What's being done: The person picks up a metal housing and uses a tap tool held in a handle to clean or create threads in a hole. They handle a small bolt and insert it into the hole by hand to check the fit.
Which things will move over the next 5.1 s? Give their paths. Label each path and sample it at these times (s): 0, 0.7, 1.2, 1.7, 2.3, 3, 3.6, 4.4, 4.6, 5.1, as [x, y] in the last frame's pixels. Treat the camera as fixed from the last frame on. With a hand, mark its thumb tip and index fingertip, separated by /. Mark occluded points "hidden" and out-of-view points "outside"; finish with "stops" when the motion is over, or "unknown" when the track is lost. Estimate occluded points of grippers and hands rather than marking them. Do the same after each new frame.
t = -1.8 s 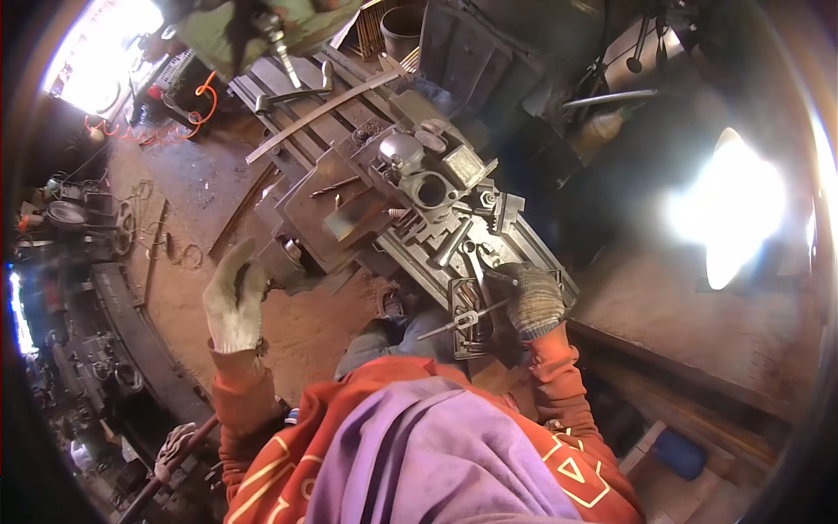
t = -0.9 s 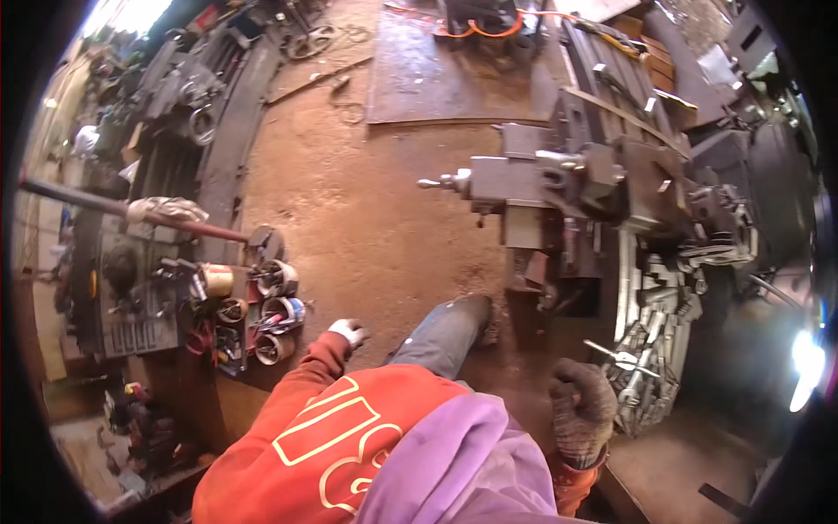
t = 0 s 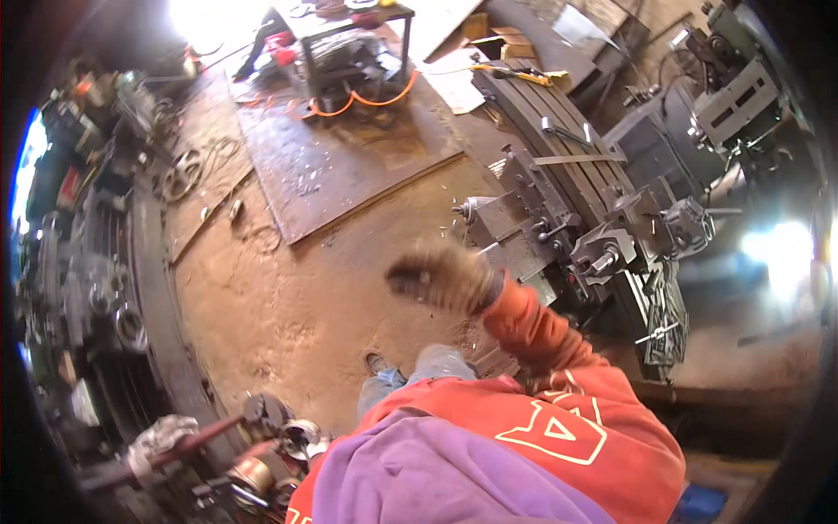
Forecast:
yellow air blow gun with hose: [537, 77] [541, 103] [510, 88] [493, 463] outside [664, 468] [728, 403] [665, 390] [662, 392] [661, 420]
metal tray of taps and wrenches: [665, 321] [665, 321] [665, 321] [665, 321] [665, 321] [665, 321] [665, 321] [624, 358] [623, 359] [624, 386]
left hand: [324, 430]/[328, 432] [290, 388]/[294, 393] [244, 261]/[244, 265] [297, 106]/[297, 105] [461, 293]/[465, 282] [614, 329]/[627, 320] [626, 235]/[622, 202] [609, 353]/[599, 354] [614, 359]/[606, 361] [607, 380]/[597, 385]
right hand: [404, 284]/[395, 276] [532, 92]/[550, 103] [504, 117]/[520, 112] [517, 470]/[539, 453] outside/[570, 514] [656, 469]/[653, 460] [729, 401]/[721, 393] [648, 383]/[646, 383] [645, 384]/[645, 387] [644, 415]/[643, 418]

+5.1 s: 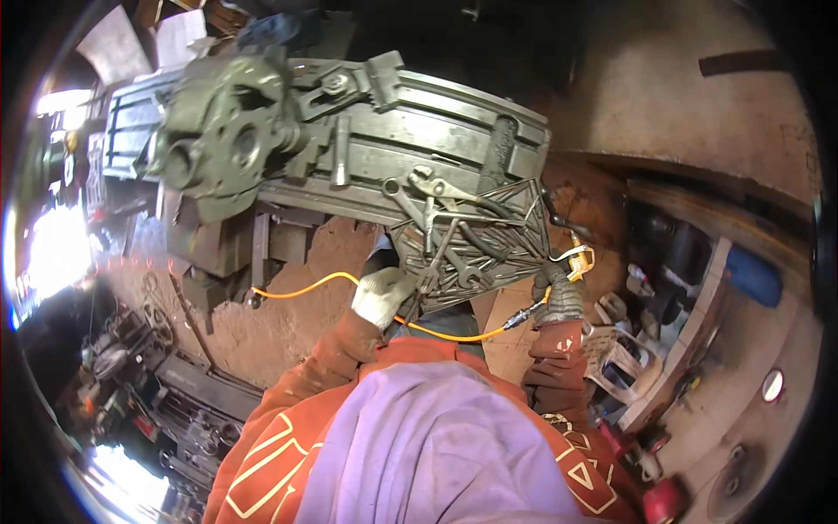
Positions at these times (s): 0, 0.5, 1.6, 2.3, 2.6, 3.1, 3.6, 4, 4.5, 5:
yellow air blow gun with hose: [574, 269] [556, 270] [526, 289] [526, 287] [530, 280] [558, 256] [609, 245] [342, 296] [187, 247] [223, 193]
metal tray of taps and wrenches: [473, 248] [463, 237] [449, 236] [450, 231] [458, 230] [468, 232] [473, 209] stops
small steel bolt: hidden hidden hidden hidden hidden hidden hidden [81, 226] [115, 169] [120, 160]
left hand: [413, 282]/[411, 286] [389, 266]/[393, 269] [441, 158]/[422, 149] [478, 170]/[471, 171] [468, 173]/[467, 165] [483, 137]/[464, 128] [298, 299]/[304, 290] [96, 245]/[88, 227] [124, 191]/[121, 166] [135, 183]/[126, 164]
right hand: [545, 261]/[551, 260] [527, 263]/[536, 255] [497, 280]/[501, 281] [497, 276]/[498, 278] [501, 272]/[504, 272] [522, 251]/[528, 250] [585, 217]/[584, 213] [259, 371]/[252, 237] [160, 309]/[159, 255] [193, 263]/[200, 224]

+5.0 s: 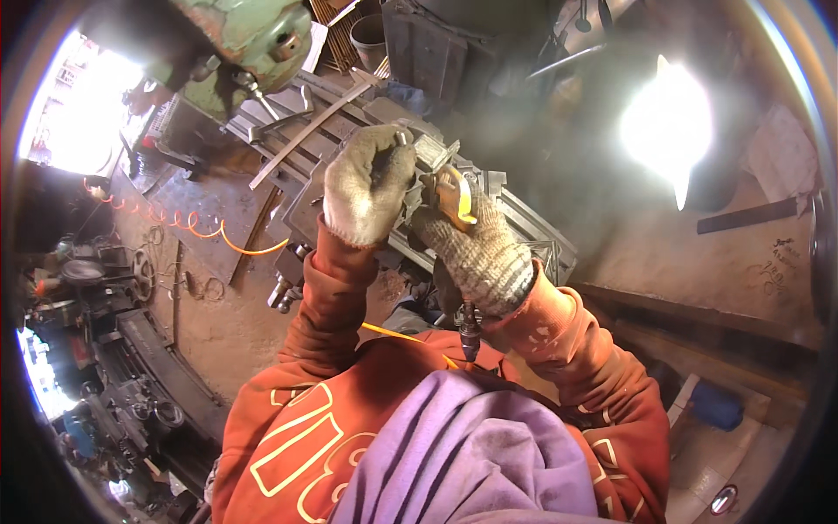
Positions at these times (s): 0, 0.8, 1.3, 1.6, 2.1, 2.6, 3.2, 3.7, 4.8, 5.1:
yellow air blow gun with hose: [454, 199] [441, 244] [454, 227] [474, 221] [539, 257] [530, 260] [520, 261] [510, 261] stops
small steel bolt: [402, 136] [375, 113] [382, 112] [390, 109] [390, 104] [357, 235] [427, 261] [450, 173] [447, 173] [435, 177]
left hand: [405, 156]/[403, 142] [385, 130]/[380, 114] [395, 126]/[385, 116] [402, 124]/[393, 111] [401, 118]/[394, 108] [356, 239]/[348, 227] [417, 260]/[436, 255] [329, 207]/[308, 189] stops
right hand: [418, 219]/[421, 205] [432, 259]/[433, 222] [428, 248]/[422, 217] [439, 242]/[438, 213] [519, 244]/[517, 239] [533, 254]/[531, 257] [435, 278]/[417, 248] [473, 175]/[450, 156] [457, 177]/[451, 156] [443, 180]/[437, 164]

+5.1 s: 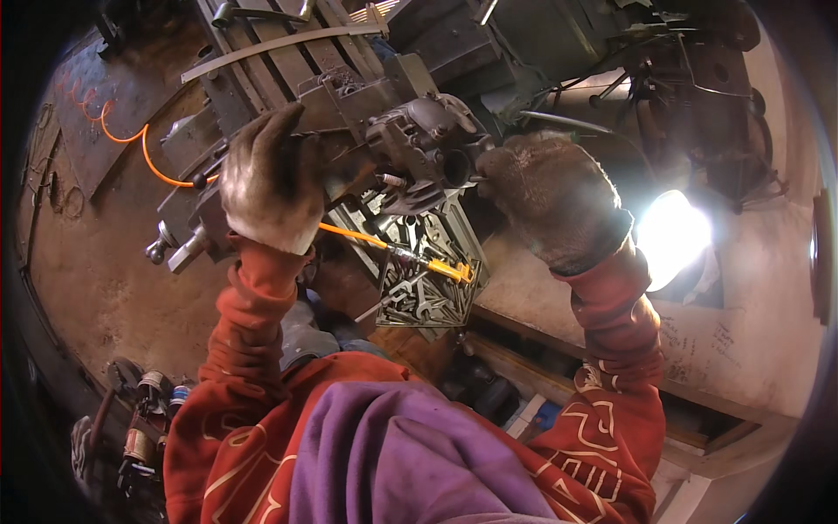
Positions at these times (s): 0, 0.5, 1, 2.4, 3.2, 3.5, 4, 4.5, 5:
left hand: [307, 145]/[299, 108] [309, 143]/[297, 109] [311, 140]/[298, 111] [309, 141]/[299, 109] [306, 141]/[297, 109] [302, 138]/[291, 108] [461, 176]/[502, 149] [435, 151]/[466, 149] [436, 135]/[480, 149]
right hand: [486, 186]/[490, 167] [494, 193]/[500, 172] [482, 194]/[478, 160] [487, 195]/[490, 167] [482, 183]/[487, 166] [483, 184]/[487, 167] [489, 295]/[496, 274] [431, 332]/[434, 325] [420, 353]/[435, 349]

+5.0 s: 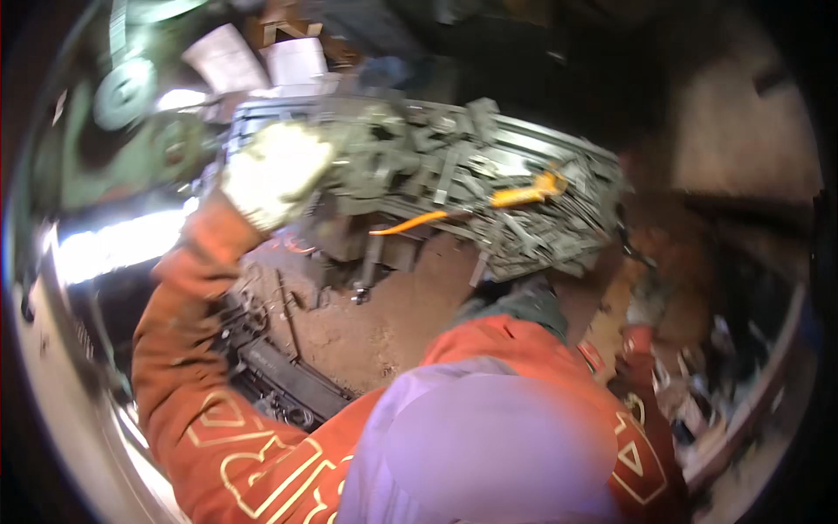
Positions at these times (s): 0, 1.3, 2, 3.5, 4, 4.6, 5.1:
metal tray of taps and wrenches: [540, 223] [540, 223] [540, 223] [540, 223] [553, 206] stops
left hand: [308, 172]/[339, 139] [314, 168]/[316, 146] [328, 168]/[328, 143] [320, 166]/[327, 144] [304, 160]/[313, 139] [308, 163]/[309, 142] [294, 169]/[300, 149]
right hand: [640, 281]/[651, 270] [595, 322]/[596, 323] [591, 318]/[594, 318] [486, 259]/[482, 239] [478, 254]/[474, 247] [470, 255]/[469, 248] [502, 274]/[498, 257]

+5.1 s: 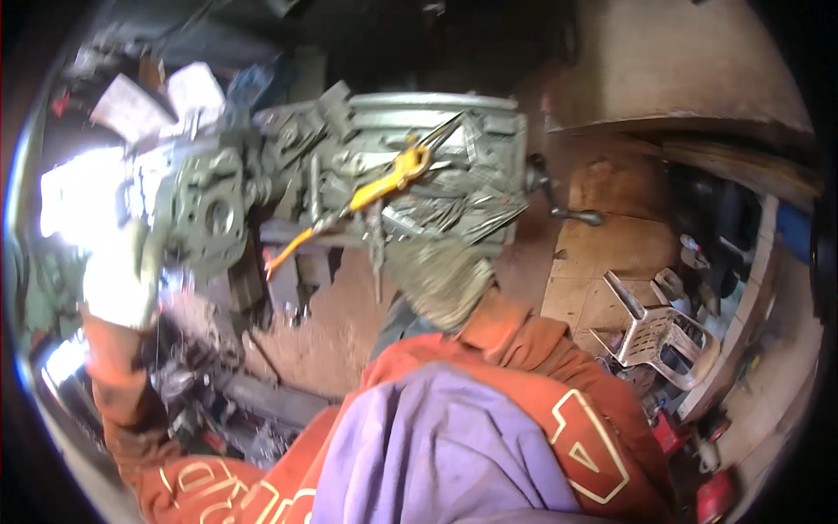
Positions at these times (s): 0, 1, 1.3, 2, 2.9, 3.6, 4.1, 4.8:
metal tray of taps and wrenches: [444, 189] [430, 203] [419, 206] stops
steel tap wrench: [376, 246] [376, 246] [376, 246] [376, 246] [376, 246] [376, 246] [376, 246] [397, 251]
thin steel threading tap: hidden hidden [475, 141] [420, 230] [364, 287] hidden hidden hidden
left hand: [148, 247]/[147, 223] [144, 255]/[144, 240] [152, 265]/[148, 255] [395, 259]/[405, 229] [346, 292]/[358, 265] [376, 286]/[390, 272] [365, 295]/[374, 285] [405, 291]/[400, 288]
right hand: [406, 277]/[396, 259] [485, 207]/[496, 180] [473, 163]/[492, 156] [421, 252]/[425, 237] [375, 325]/[343, 308] [391, 307]/[401, 299] [461, 248]/[471, 242] [506, 178]/[516, 172]

